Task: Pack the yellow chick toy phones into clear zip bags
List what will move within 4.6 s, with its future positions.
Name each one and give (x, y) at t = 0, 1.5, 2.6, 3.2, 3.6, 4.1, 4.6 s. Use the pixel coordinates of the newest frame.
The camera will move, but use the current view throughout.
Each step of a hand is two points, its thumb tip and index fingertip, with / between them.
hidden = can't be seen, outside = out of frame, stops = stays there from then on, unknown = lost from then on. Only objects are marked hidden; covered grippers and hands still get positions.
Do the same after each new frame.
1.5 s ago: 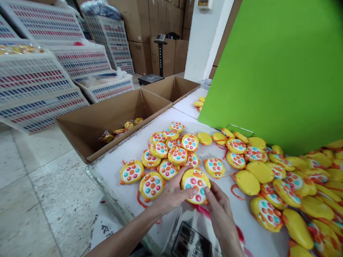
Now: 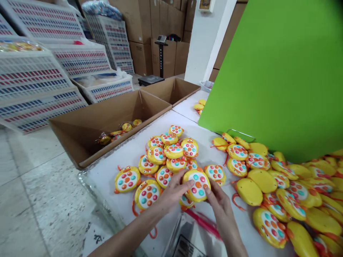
yellow chick toy phone: (196, 185) (201, 187) (214, 153) stops
yellow chick toy phone: (249, 191) (249, 191) (216, 205) (211, 213) (204, 199) (200, 187) (204, 163)
left hand: (195, 180)/(195, 171) (196, 187)/(196, 176) (215, 197)/(216, 187) (213, 216)/(212, 197) (204, 192)/(201, 185) (200, 188)/(196, 174) (189, 175)/(194, 175)
right hand: (205, 187)/(203, 176) (212, 193)/(217, 183) (227, 200)/(221, 192) (222, 197)/(212, 192) (223, 202)/(218, 188) (220, 189)/(215, 184) (235, 164)/(236, 163)

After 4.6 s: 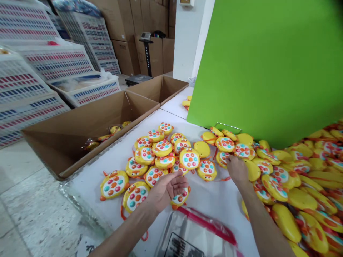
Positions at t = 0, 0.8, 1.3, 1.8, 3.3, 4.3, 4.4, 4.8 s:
yellow chick toy phone: (223, 158) (219, 171) (199, 197) (201, 223) outside (203, 244) stops
wooden-handled craft knife: hidden hidden hidden hidden outside outside outside (232, 256)
left hand: (177, 174)/(182, 173) (189, 190)/(191, 190) (203, 199)/(200, 180) (200, 233)/(201, 195) (210, 233)/(209, 207) (204, 228)/(205, 207) stops
right hand: (224, 158)/(226, 156) (219, 166)/(224, 160) (209, 194)/(214, 184) (209, 221)/(217, 196) outside (215, 239)/(214, 246) stops

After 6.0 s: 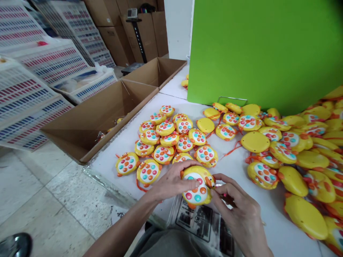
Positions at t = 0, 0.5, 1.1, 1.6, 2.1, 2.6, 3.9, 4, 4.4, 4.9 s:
yellow chick toy phone: (205, 125) (205, 125) (205, 125) (205, 125) (205, 125) (205, 125) (197, 164) (198, 166) (206, 165) (210, 165)
yellow chick toy phone: (198, 186) (197, 184) (197, 185) (205, 179) (201, 185) (176, 136) (189, 146) stops
wooden-handled craft knife: (228, 198) (228, 198) (228, 198) (257, 224) stops
left hand: (202, 185)/(202, 167) (202, 185)/(202, 167) (203, 181)/(202, 167) (203, 186)/(202, 161) (196, 174)/(198, 170) (167, 135)/(172, 134) (193, 168)/(196, 158) (191, 169)/(193, 158) (186, 167)/(186, 154) (186, 157)/(195, 162)

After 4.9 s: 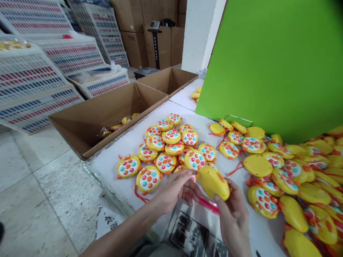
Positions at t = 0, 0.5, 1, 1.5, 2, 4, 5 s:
yellow chick toy phone: (213, 183) (211, 188) (204, 193) (202, 197) (201, 187) (188, 140) (188, 140)
yellow chick toy phone: (229, 149) (229, 149) (229, 149) (229, 149) (229, 149) (225, 166) (213, 236)
left hand: (192, 171)/(200, 177) (202, 189)/(197, 169) (198, 170)/(200, 175) (182, 172)/(194, 188) (194, 182)/(193, 171) (210, 179)/(207, 170) (211, 227)/(208, 207)
right hand: (215, 193)/(221, 179) (221, 193)/(220, 179) (213, 198)/(215, 183) (201, 210)/(207, 193) (217, 201)/(218, 187) (228, 164)/(228, 168) (224, 237)/(217, 222)

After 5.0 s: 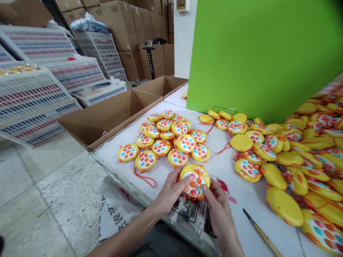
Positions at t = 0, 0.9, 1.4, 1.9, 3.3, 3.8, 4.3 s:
yellow chick toy phone: (194, 181) (183, 123) (183, 124) stops
yellow chick toy phone: (206, 119) (206, 119) (206, 118) (215, 141) (191, 122) (192, 113) (192, 113)
yellow chick toy phone: (214, 114) (214, 114) (214, 114) (214, 114) (214, 114) (209, 114) (221, 131)
left hand: (193, 177)/(193, 169) (186, 117)/(186, 112) (216, 109)/(215, 108) (218, 134)/(217, 136) (195, 119)/(192, 115) (213, 116)/(212, 114) (216, 125)/(215, 126)

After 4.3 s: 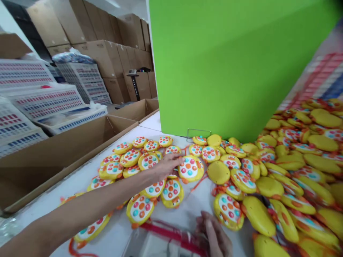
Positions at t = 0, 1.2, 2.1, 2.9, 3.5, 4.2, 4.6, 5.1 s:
yellow chick toy phone: (190, 168) (191, 220) hidden (193, 167) stops
yellow chick toy phone: (229, 211) (229, 211) (227, 206) (195, 218) (191, 212) (187, 225) (180, 231) (230, 230)
left hand: (186, 159)/(187, 159) (192, 228)/(193, 205) (236, 207)/(233, 199) (206, 218)/(209, 201) (192, 219)/(189, 207) (186, 256)/(180, 204) (179, 237)/(180, 212) outside
right hand: (208, 219)/(202, 214) (201, 232)/(199, 213) (242, 223)/(244, 210) (210, 233)/(204, 214) (201, 235)/(200, 212) (195, 236)/(192, 220) (170, 256)/(177, 224) (227, 242)/(231, 230)

